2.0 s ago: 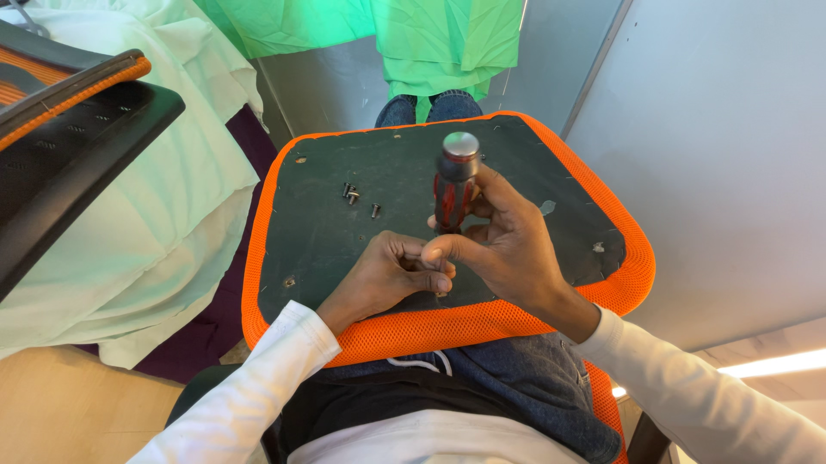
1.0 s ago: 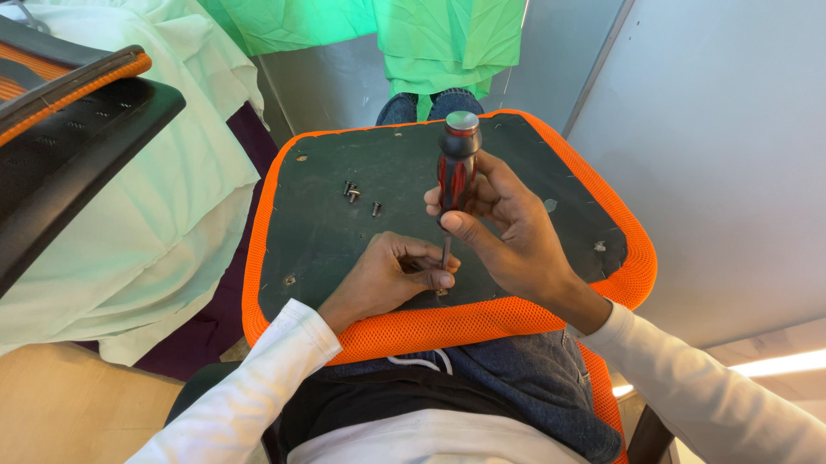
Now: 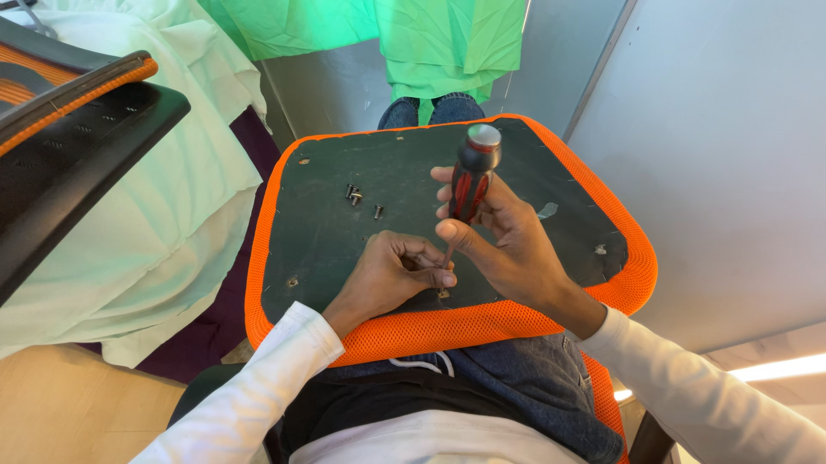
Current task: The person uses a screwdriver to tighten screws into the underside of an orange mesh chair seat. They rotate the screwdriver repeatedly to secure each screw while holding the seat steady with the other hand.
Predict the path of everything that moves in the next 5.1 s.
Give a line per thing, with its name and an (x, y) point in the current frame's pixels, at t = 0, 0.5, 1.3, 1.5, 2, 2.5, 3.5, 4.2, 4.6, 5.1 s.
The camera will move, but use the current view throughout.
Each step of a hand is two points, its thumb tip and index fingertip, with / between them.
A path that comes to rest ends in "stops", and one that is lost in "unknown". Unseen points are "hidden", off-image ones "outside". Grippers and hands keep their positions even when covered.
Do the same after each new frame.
red and black screwdriver: (466, 201) (458, 199) (455, 195) (457, 192) (448, 204) (456, 198) (457, 195) (469, 194) (456, 196) (471, 210)
right hand: (440, 231)/(438, 177) (447, 229)/(443, 168) (449, 224)/(448, 170) (458, 216)/(449, 164) (442, 232)/(440, 188) (445, 231)/(442, 172) (459, 217)/(458, 157) (461, 214)/(457, 145) (449, 228)/(444, 172) (469, 223)/(448, 175)

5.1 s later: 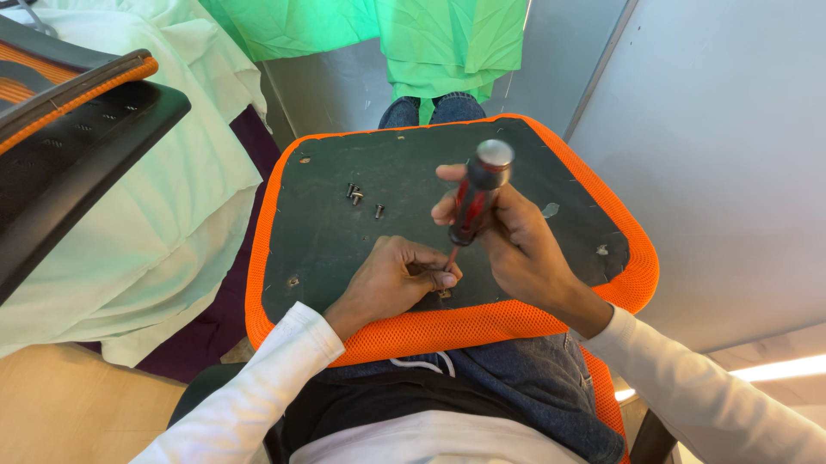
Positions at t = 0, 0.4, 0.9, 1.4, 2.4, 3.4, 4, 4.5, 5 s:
red and black screwdriver: (471, 211) (459, 191) (455, 193) (449, 191) (453, 188) (456, 195) (492, 174) (505, 174) (501, 179)
dark metal screw: hidden (441, 285) (442, 287) hidden hidden hidden (438, 279) (434, 267) (422, 267)
left hand: (449, 279)/(453, 273) (450, 276)/(455, 270) (449, 277)/(460, 267) (449, 276)/(452, 275) (451, 283)/(452, 277) (449, 280)/(459, 269) (446, 267)/(454, 258) (438, 260)/(439, 246) (426, 254)/(426, 249)
right hand: (470, 224)/(448, 176) (447, 226)/(453, 171) (452, 221)/(443, 174) (448, 224)/(445, 191) (451, 213)/(440, 186) (462, 223)/(447, 199) (483, 199)/(477, 185) (493, 192)/(493, 180) (491, 193)/(492, 185)

